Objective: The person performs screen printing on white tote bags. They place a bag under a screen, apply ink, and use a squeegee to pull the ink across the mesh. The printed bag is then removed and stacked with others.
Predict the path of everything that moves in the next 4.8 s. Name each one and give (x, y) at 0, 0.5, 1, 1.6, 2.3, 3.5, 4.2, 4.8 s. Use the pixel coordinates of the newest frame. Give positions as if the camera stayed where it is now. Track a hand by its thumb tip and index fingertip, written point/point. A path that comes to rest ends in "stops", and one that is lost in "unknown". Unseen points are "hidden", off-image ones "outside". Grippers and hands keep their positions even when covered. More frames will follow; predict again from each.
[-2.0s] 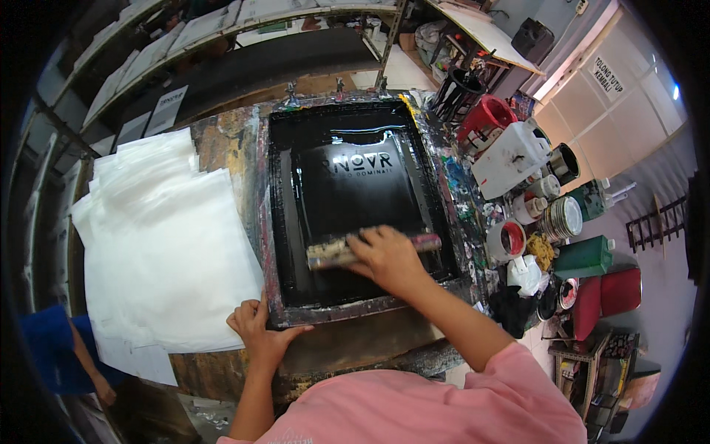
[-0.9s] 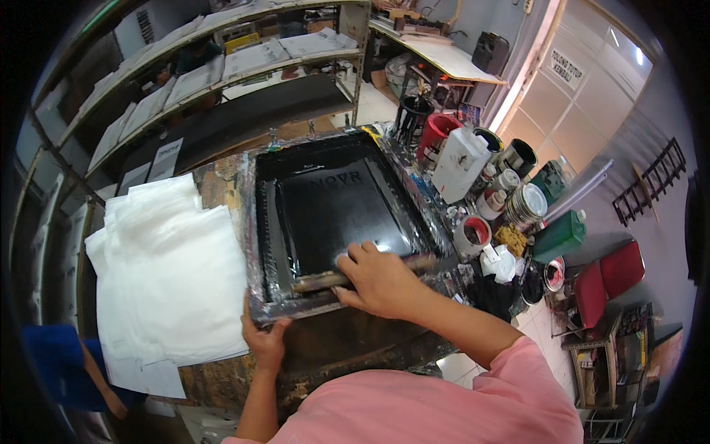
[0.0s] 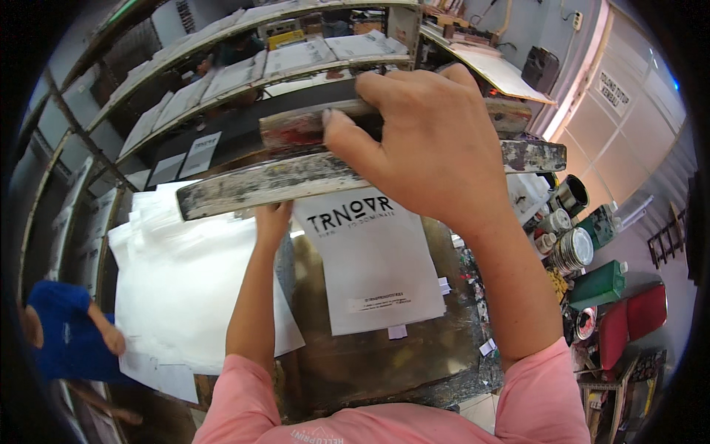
wooden squeegee: (394, 120) (401, 170) (397, 174) (389, 151) (407, 319) (379, 240) (395, 173) (381, 120)
ink-stained screen printing frame: (372, 169) (366, 195) (372, 197) (383, 158) (380, 259) (376, 245) (370, 210) (365, 166)
white tote bag: (372, 261) (224, 313) (190, 369) (190, 369) (190, 369) hidden hidden hidden
white tote bag: hidden hidden (273, 285) (377, 267) hidden hidden (369, 292) (357, 259)
left hand: (289, 202)/(286, 203) (160, 346)/(162, 349) (332, 315)/(329, 291) (421, 309)/(425, 284) (329, 353)/(289, 314) (330, 363)/(283, 323) (294, 224)/(286, 211) (270, 215)/(268, 222)
right hand: (337, 130)/(382, 116) (358, 176)/(393, 154) (350, 171)/(381, 139) (326, 133)/(395, 163) (379, 334)/(387, 314) (357, 254)/(367, 238) (345, 175)/(384, 161) (329, 128)/(376, 118)

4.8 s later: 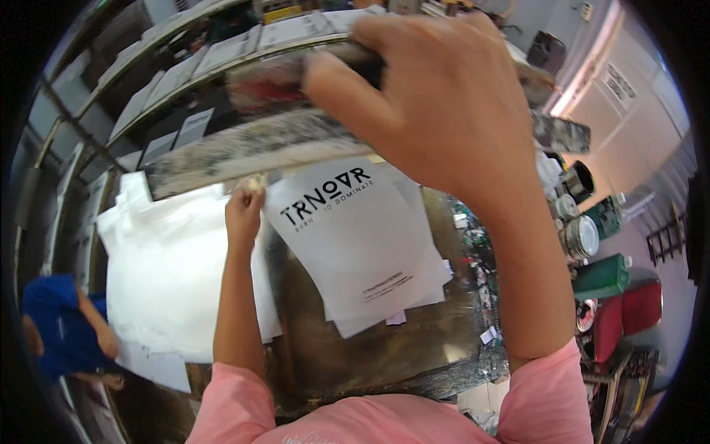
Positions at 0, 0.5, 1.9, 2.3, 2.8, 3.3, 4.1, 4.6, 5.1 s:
wooden squeegee: (388, 75) (393, 121) (402, 134) (404, 309) (379, 222) (371, 181) (420, 143) (413, 80) (393, 128)
ink-stained screen printing frame: (366, 131) (350, 168) (378, 156) (374, 241) (370, 227) (370, 227) (387, 198) (383, 133) (352, 176)
white tote bag: (355, 241) (167, 385) (167, 385) (167, 385) (167, 385) hidden hidden hidden hidden
white tote bag: hidden hidden (386, 274) (386, 274) (386, 274) (386, 274) (386, 274) (377, 242) (213, 307)
left hand: (260, 191)/(259, 199) (166, 327)/(151, 324) (313, 281)/(283, 247) (322, 342)/(282, 301) (323, 356)/(281, 310) (322, 352)/(273, 308) (261, 217)/(232, 198) (293, 169)/(289, 168) (150, 328)/(148, 332)
right hand: (324, 82)/(381, 75) (356, 133)/(392, 108) (332, 143)/(382, 102) (378, 329)/(386, 306) (358, 237)/(361, 215) (346, 195)/(358, 182) (350, 151)/(396, 134) (331, 82)/(388, 72) (364, 135)/(392, 90)

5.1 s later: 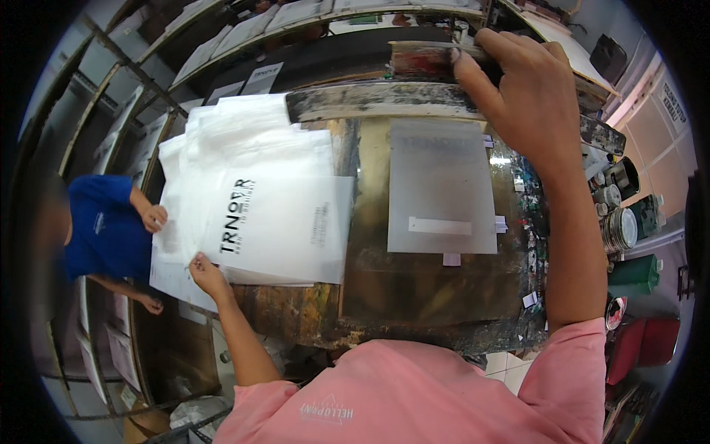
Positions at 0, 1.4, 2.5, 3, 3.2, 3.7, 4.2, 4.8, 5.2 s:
wooden squeegee: (483, 67) (495, 72) (452, 223) (441, 117) (446, 145) (483, 204) (496, 43) (476, 53) (486, 82)
ink-stained screen printing frame: (444, 104) (466, 90) (438, 177) (438, 177) (438, 177) (453, 162) (456, 88) (442, 96) (451, 112)
white tote bag: (277, 224) (291, 249) hidden hidden hidden hidden hidden hidden hidden
white tote bag: hidden (442, 191) hidden hidden hidden (426, 250) (439, 191) (342, 200) (229, 226)
left hand: (200, 248)/(195, 252) (474, 229)/(468, 195) (378, 287)/(343, 242) (381, 290)/(339, 237) (380, 285)/(337, 234) (368, 232)/(320, 192) (392, 124)/(382, 117) (246, 201)/(247, 208) (266, 247)/(252, 229)
right hand: (463, 64)/(482, 42) (449, 33)/(489, 62) (432, 234)/(435, 209) (418, 127)/(429, 119) (423, 153)/(432, 141) (448, 213)/(467, 192) (451, 33)/(480, 37) (456, 45)/(480, 37) (464, 70)/(483, 50)

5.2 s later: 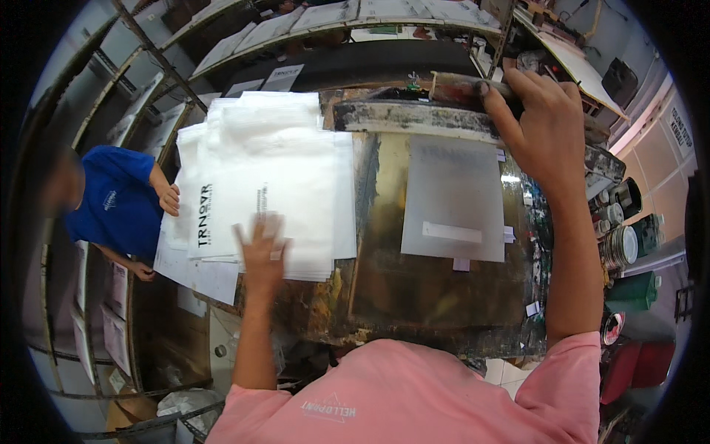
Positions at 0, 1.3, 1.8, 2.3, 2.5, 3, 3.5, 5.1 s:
wooden squeegee: (508, 98) (522, 94) (522, 87) (511, 150) (476, 248) (462, 204) (457, 139) (517, 77)
ink-stained screen printing frame: (472, 124) (484, 118) (480, 108) (474, 161) (461, 188) (450, 190) (450, 190) (491, 102)
white tote bag: hidden (363, 197) (464, 194) (475, 230) hidden hidden hidden (421, 196)
left hand: (280, 241)/(267, 221) (357, 214)/(342, 194) (432, 244)/(426, 214) (375, 204)/(341, 155) (389, 270)/(361, 226) (383, 291)/(355, 242) (383, 292)/(347, 241) (329, 146)/(327, 153)
right hand: (490, 85)/(507, 69) (480, 58)/(507, 83) (483, 65)/(507, 75) (466, 149)/(493, 107) (450, 258)/(462, 245) (441, 213)/(446, 190) (435, 144)/(445, 137) (481, 61)/(507, 62)

